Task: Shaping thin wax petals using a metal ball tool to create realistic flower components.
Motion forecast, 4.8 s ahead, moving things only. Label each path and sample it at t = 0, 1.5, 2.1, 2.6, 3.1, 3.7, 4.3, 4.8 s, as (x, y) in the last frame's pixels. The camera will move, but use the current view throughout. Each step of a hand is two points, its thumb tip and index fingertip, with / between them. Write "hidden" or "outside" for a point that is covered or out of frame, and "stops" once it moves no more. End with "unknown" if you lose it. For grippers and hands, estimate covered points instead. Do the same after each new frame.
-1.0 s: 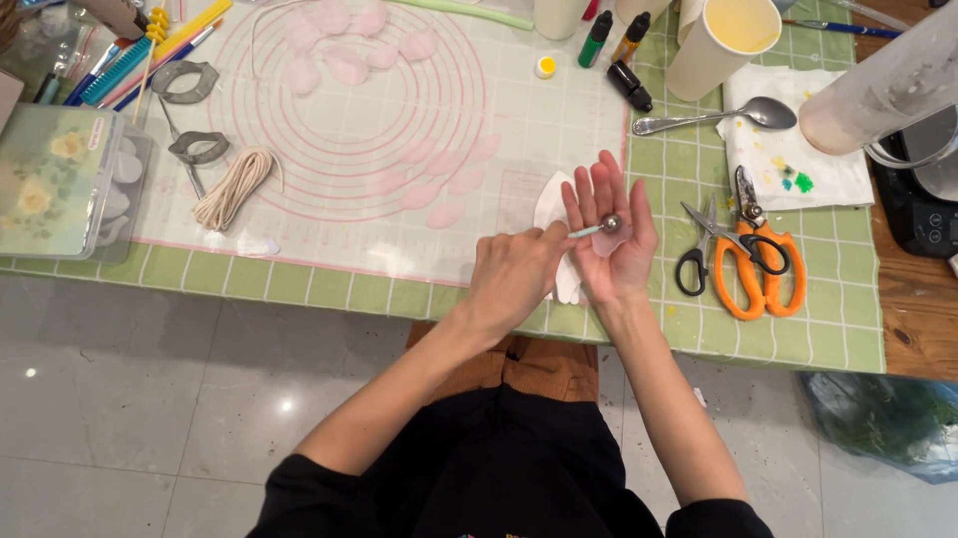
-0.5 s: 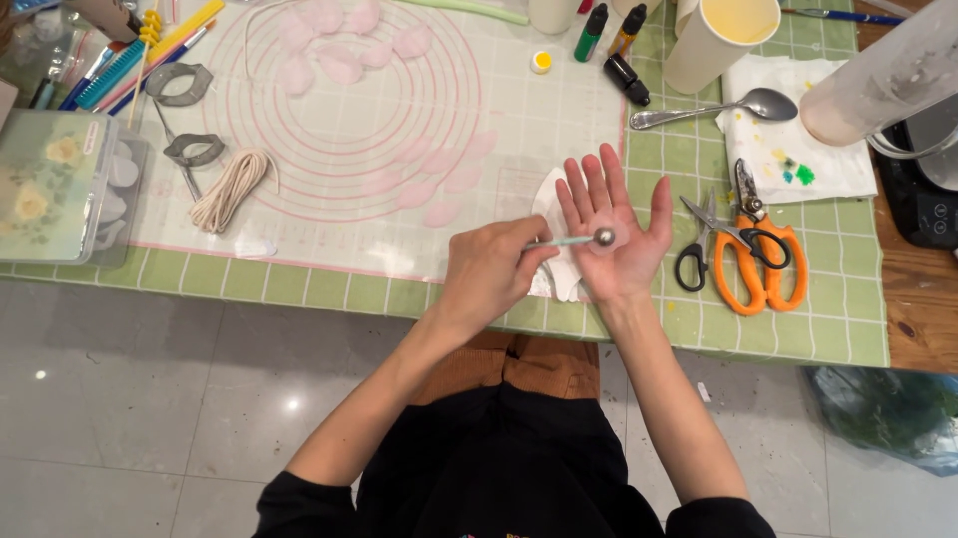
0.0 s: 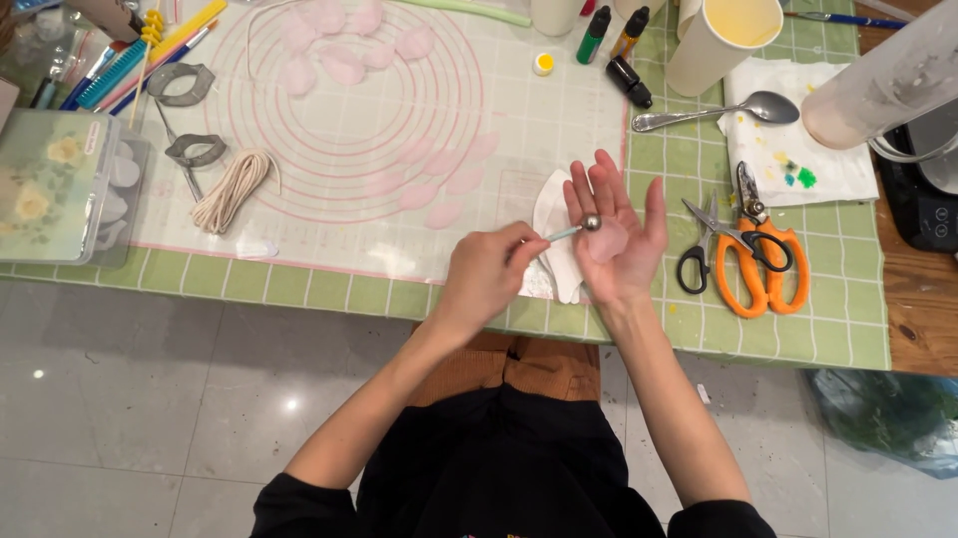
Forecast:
metal ball tool with teal handle: (546, 241) (575, 282) (574, 259) (575, 245) (510, 225) (513, 238) stops
thin pink wax petal: (605, 241) (617, 247) (618, 242) (613, 238) (630, 224) (585, 119) (576, 145) (576, 141)
left hand: (540, 236)/(528, 246) (555, 299)/(565, 292) (577, 268)/(571, 262) (574, 246)/(567, 256) (517, 229)/(507, 229) (586, 92)/(572, 98) (565, 110)/(570, 112) (559, 114)/(573, 104)
right hand: (661, 180)/(601, 155) (695, 186)/(609, 149) (695, 184)/(597, 151) (695, 183)/(594, 153) (709, 173)/(636, 121) (598, 110)/(574, 99) (589, 132)/(564, 137) (586, 124)/(562, 134)

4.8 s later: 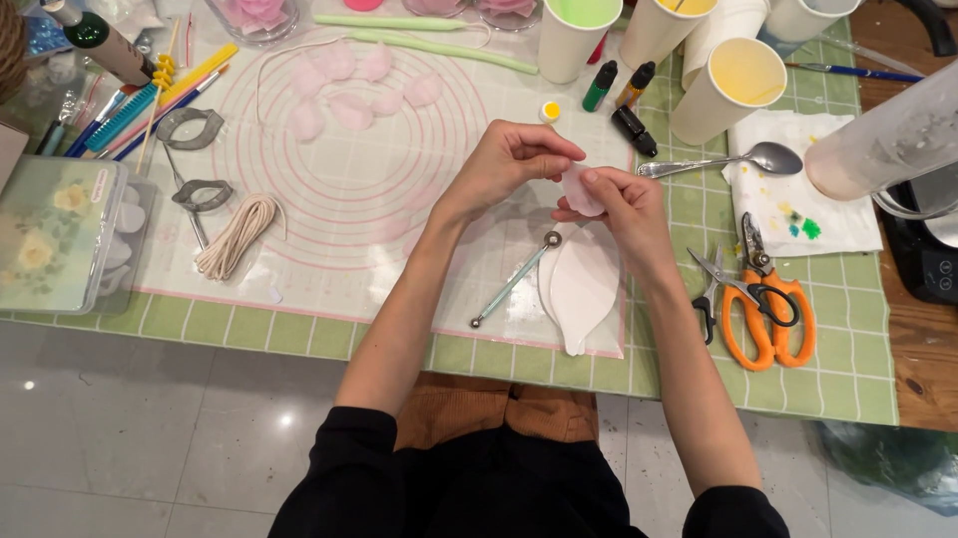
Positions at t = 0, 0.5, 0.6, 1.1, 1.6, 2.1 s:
thin pink wax petal: (581, 190) (585, 190) (584, 192) (585, 177) (589, 164) (471, 115)
left hand: (564, 163)/(578, 153) (570, 159)/(580, 150) (569, 160)/(579, 152) (571, 147)/(580, 142) (576, 169)/(564, 169) (458, 127)/(448, 124)
right hand: (592, 174)/(567, 182) (591, 174)/(570, 180) (591, 175)/(568, 180) (599, 171)/(590, 162) (598, 173)/(594, 169) (603, 169)/(596, 158)

